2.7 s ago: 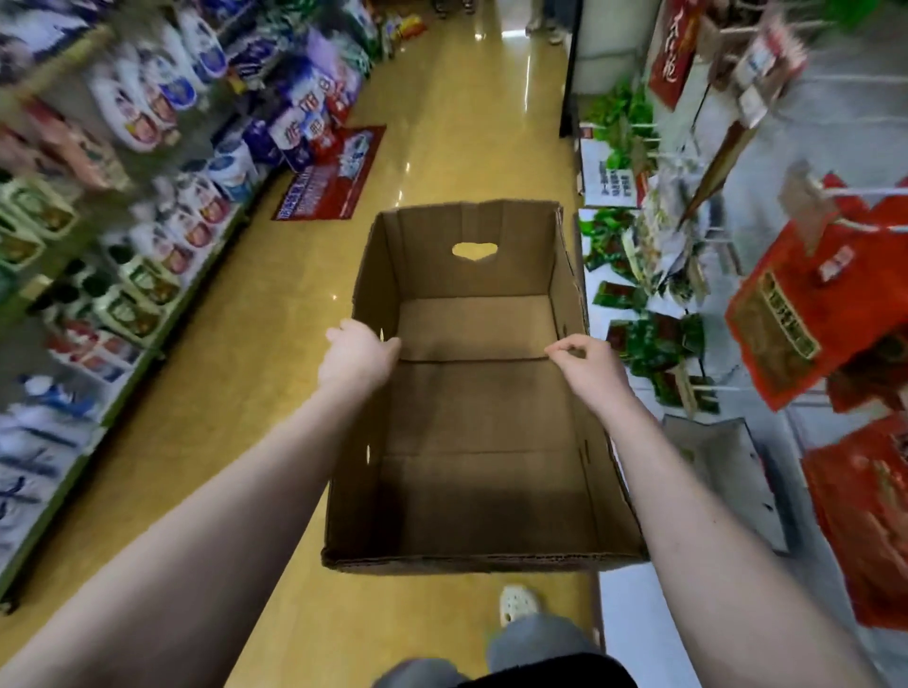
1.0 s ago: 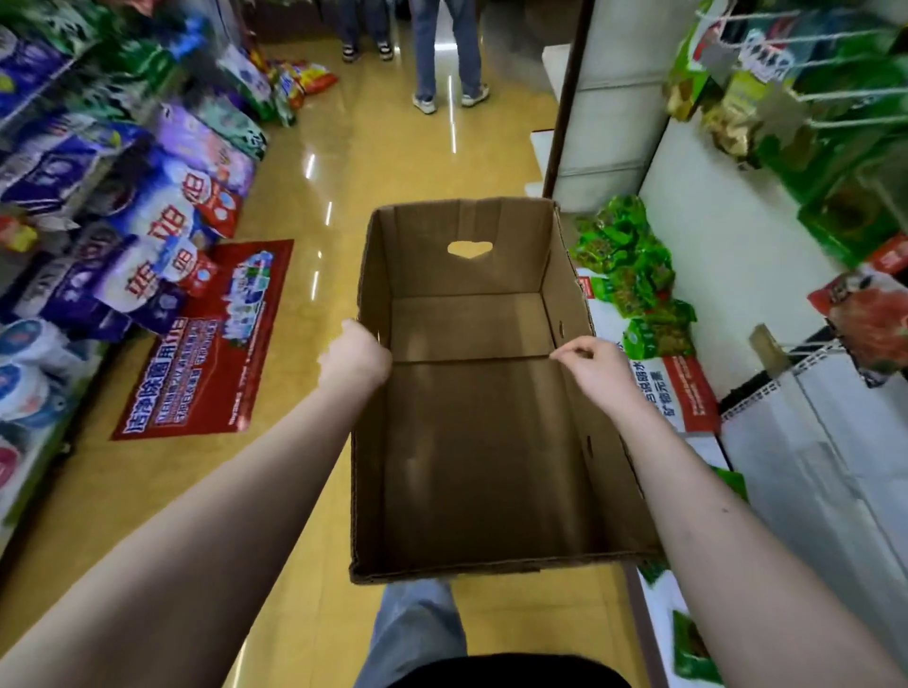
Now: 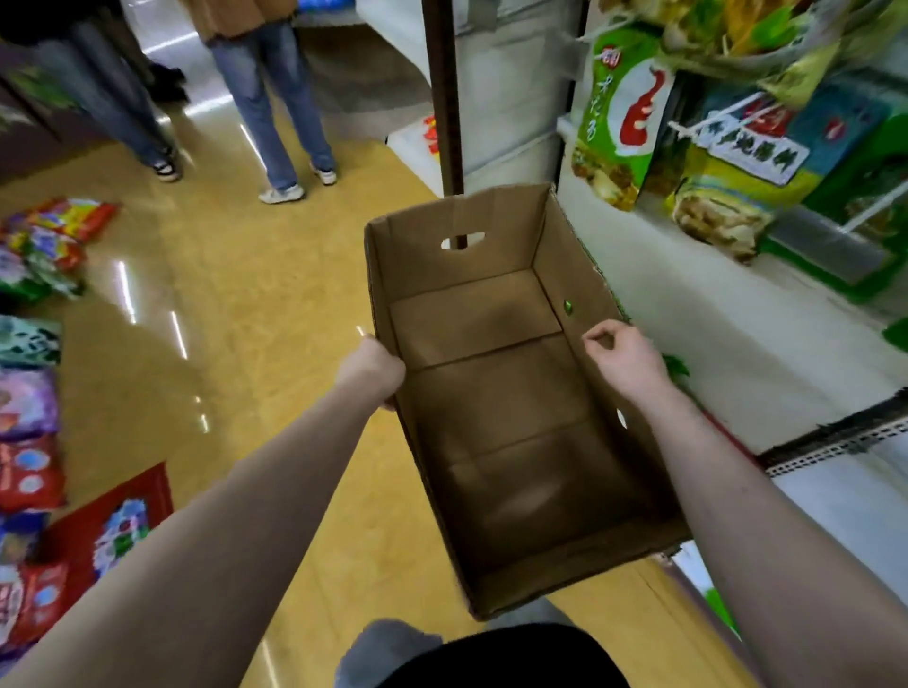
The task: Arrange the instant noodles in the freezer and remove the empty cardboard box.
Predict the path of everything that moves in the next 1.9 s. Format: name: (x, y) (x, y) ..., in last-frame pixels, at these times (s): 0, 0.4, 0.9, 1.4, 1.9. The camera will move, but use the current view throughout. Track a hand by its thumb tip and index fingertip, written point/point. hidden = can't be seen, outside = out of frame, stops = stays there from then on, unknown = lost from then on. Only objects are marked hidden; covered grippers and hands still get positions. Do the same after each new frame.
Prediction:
empty brown cardboard box: (508, 400) (488, 323) (459, 338) (443, 378) (479, 415)
left hand: (385, 360)/(377, 347) (434, 301)/(425, 291) (452, 319)/(441, 316) (416, 354)/(426, 360) (444, 406)/(448, 416)
right hand: (584, 340)/(580, 341) (461, 312)/(467, 313) (453, 360)/(462, 336) (440, 402)/(450, 381) (462, 446)/(470, 437)

